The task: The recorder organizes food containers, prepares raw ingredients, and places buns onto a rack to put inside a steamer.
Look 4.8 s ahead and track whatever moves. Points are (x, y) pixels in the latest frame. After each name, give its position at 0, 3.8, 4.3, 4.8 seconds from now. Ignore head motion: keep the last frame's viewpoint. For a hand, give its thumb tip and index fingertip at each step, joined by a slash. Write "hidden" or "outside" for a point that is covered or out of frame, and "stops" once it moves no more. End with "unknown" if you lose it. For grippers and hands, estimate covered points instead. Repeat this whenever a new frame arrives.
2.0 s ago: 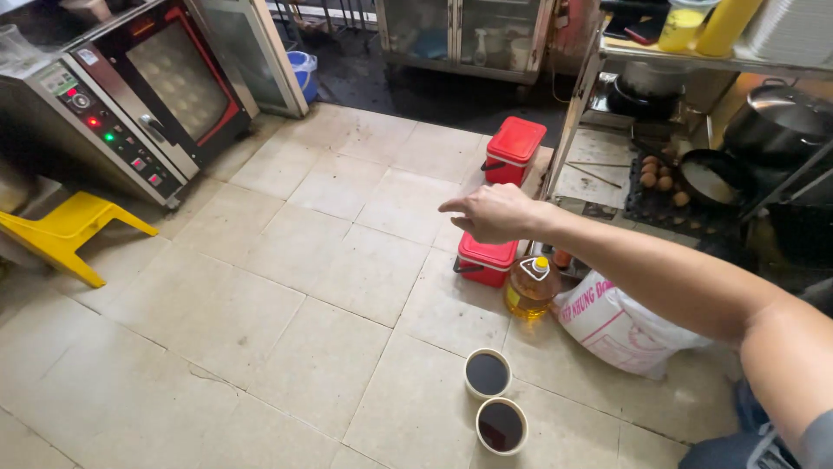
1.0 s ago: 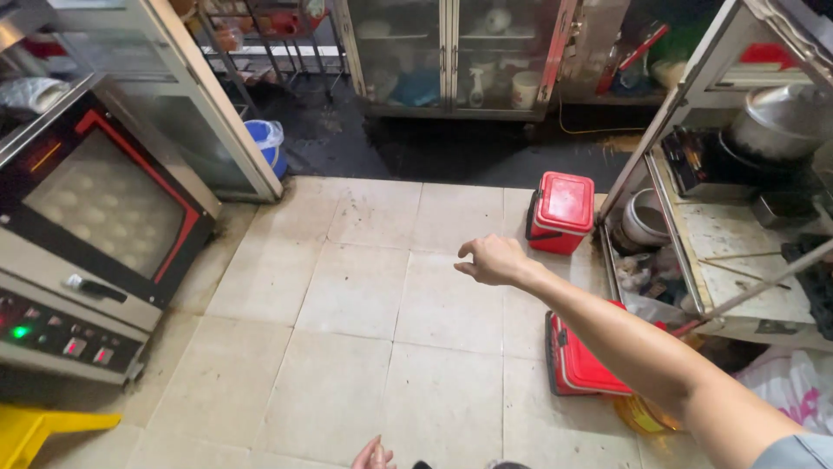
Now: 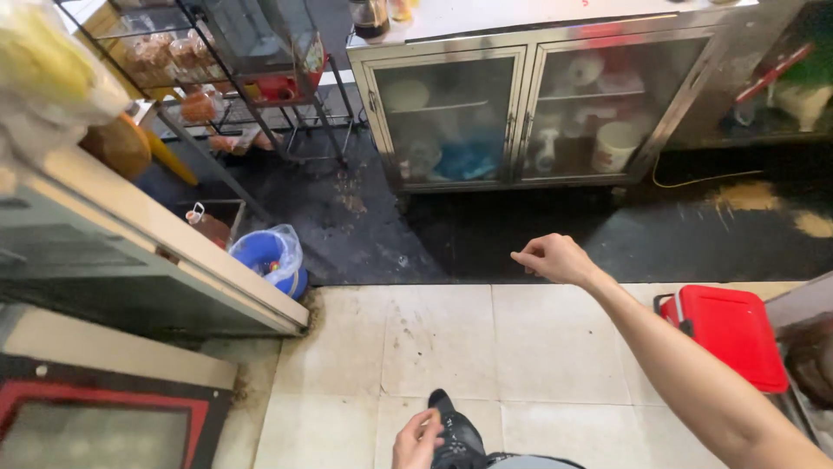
round cream lid: (620, 134) (635, 125) (641, 117) (633, 116)
steel-framed glass cabinet door: (608, 109) (608, 109) (608, 109) (695, 215)
left hand: (433, 421)/(432, 411) (608, 139)/(600, 142) (623, 128)/(620, 126) (611, 144)/(610, 143)

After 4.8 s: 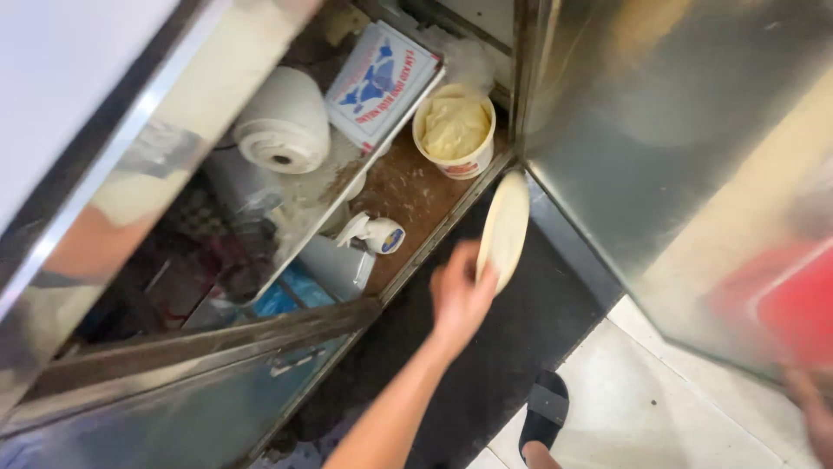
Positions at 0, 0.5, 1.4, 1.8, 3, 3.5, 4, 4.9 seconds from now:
round cream lid: (504, 232) outside outside outside hidden hidden outside hidden
round cream lid: hidden hidden hidden hidden outside outside (388, 458) hidden
steel-framed glass cabinet door: (683, 182) (539, 245) (408, 173) stops
steel-framed glass cabinet door: (195, 397) (195, 397) (195, 397) (247, 403) outside outside outside hidden
left hand: (493, 263)/(485, 252) outside outside outside unknown
right hand: (780, 368)/(770, 373) (486, 428)/(513, 429) (327, 366)/(358, 322) (348, 419)/(329, 376) (89, 447)/(115, 411) (112, 447)/(127, 421) outside/(430, 450) unknown

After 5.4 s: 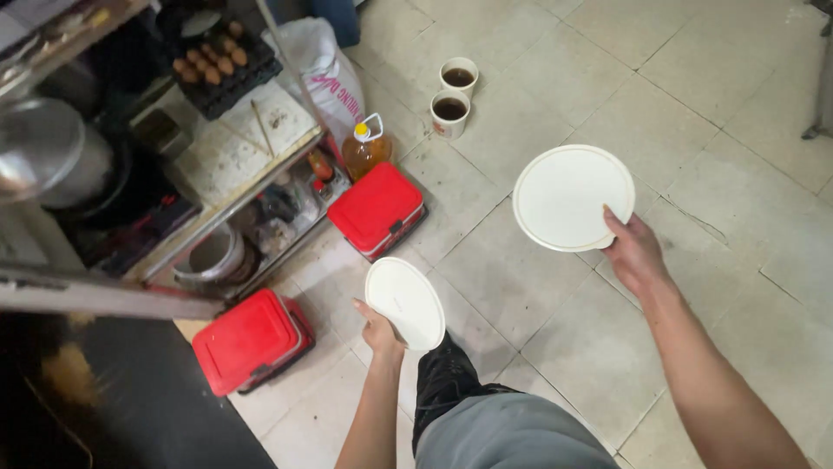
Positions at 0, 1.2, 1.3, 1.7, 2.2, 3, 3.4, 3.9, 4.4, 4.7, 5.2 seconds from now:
round cream lid: (405, 304) (473, 88) (477, 88) (502, 105) (506, 115) (456, 115) (449, 111) (448, 109) (448, 110) (450, 113) (447, 118)
round cream lid: (573, 198) (489, 11) (481, 20) (456, 77) (459, 90) (461, 90) (459, 84) stops
left hand: (354, 302)/(384, 302) (445, 91)/(453, 95) (450, 92)/(459, 96) (478, 114)/(484, 118) (480, 126)/(486, 130) (436, 122)/(442, 129) (431, 116)/(429, 123) (430, 109)/(423, 116) (436, 110)/(422, 117) (442, 97)/(430, 108) (429, 119)/(428, 136)
right hand: (607, 212)/(600, 200) outside outside (462, 73)/(449, 68) (464, 92)/(455, 85) (450, 89)/(443, 82) (450, 80)/(446, 72) (455, 99)/(460, 101) (454, 100)/(459, 102) (459, 101)/(461, 110) (457, 107)/(463, 109)

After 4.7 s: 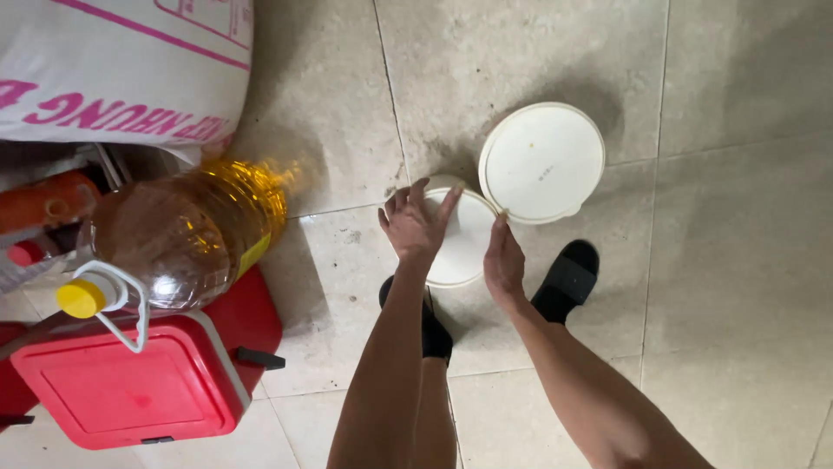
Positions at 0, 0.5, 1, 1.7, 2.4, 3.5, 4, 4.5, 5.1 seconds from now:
cream plastic tub: (453, 228) (443, 222) (475, 297) (566, 184) (549, 174) hidden hidden hidden hidden
cream plastic tub: (539, 165) (539, 165) (539, 165) (539, 165) (539, 124) hidden hidden hidden hidden
round cream lid: (454, 237) (454, 234) (509, 317) (656, 189) (593, 190) hidden hidden hidden hidden
round cream lid: (543, 162) (543, 162) (543, 162) (543, 162) (543, 121) hidden hidden hidden hidden
left hand: (461, 199)/(427, 180) (407, 203)/(388, 224) (401, 266)/(422, 298) (500, 169)/(514, 200) (425, 162)/(471, 179) unknown
right hand: (500, 221)/(498, 216) (479, 240)/(498, 231) (548, 296)/(549, 275) (669, 165)/(627, 167) (607, 116)/(585, 126) unknown

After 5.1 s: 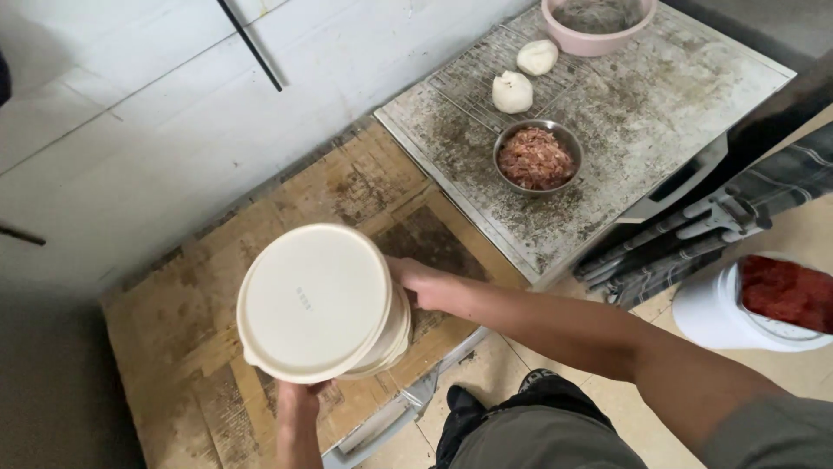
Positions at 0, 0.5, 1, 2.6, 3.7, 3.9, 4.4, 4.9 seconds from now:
round cream lid: (391, 345) (377, 333) stops
steel bowl of minced meat: (536, 158) (541, 158) (534, 182) (499, 368) (418, 267) (426, 254) stops
wire rack: (501, 76) (501, 76) (501, 76) (501, 76) (501, 76) (515, 81) (512, 70) (438, 53)
white bun with split top: (512, 91) (512, 91) (512, 91) (512, 91) (512, 91) (518, 95) (509, 84) (467, 48)
right hand: (371, 254)/(358, 272) (512, 138)/(517, 129) (574, 170)/(562, 166) (551, 64)/(548, 69) (561, 105)/(558, 115) (552, 108)/(550, 117) (557, 97)/(539, 100) (525, 85)/(508, 64)

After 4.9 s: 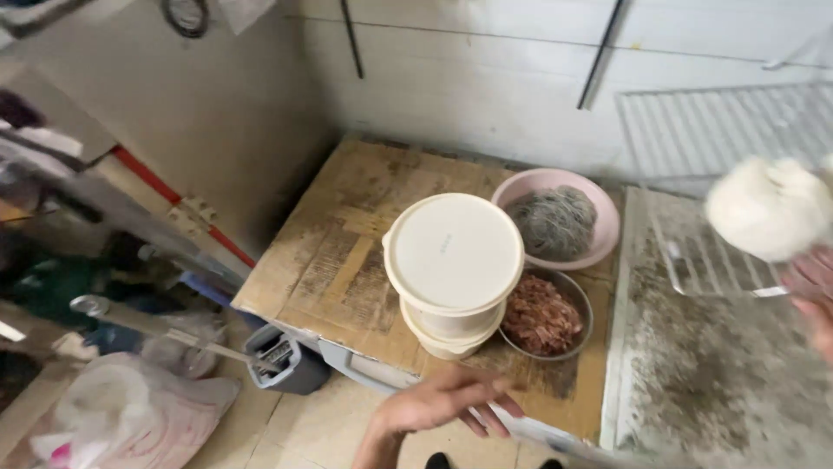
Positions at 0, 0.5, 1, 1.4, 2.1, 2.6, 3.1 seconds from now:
wire rack: (735, 189) (671, 253) (727, 442) outside outside outside outside
white bun with split top: (771, 208) (664, 274) outside outside outside outside outside
white pleated bun: outside (801, 243) outside (747, 432) (633, 430) outside outside
left hand: (497, 386)/(518, 387) (531, 367)/(554, 326) (648, 310)/(619, 257) outside outside outside outside
right hand: (797, 293)/(801, 259) (780, 373)/(736, 336) outside outside (779, 462)/outside outside/(619, 418) outside

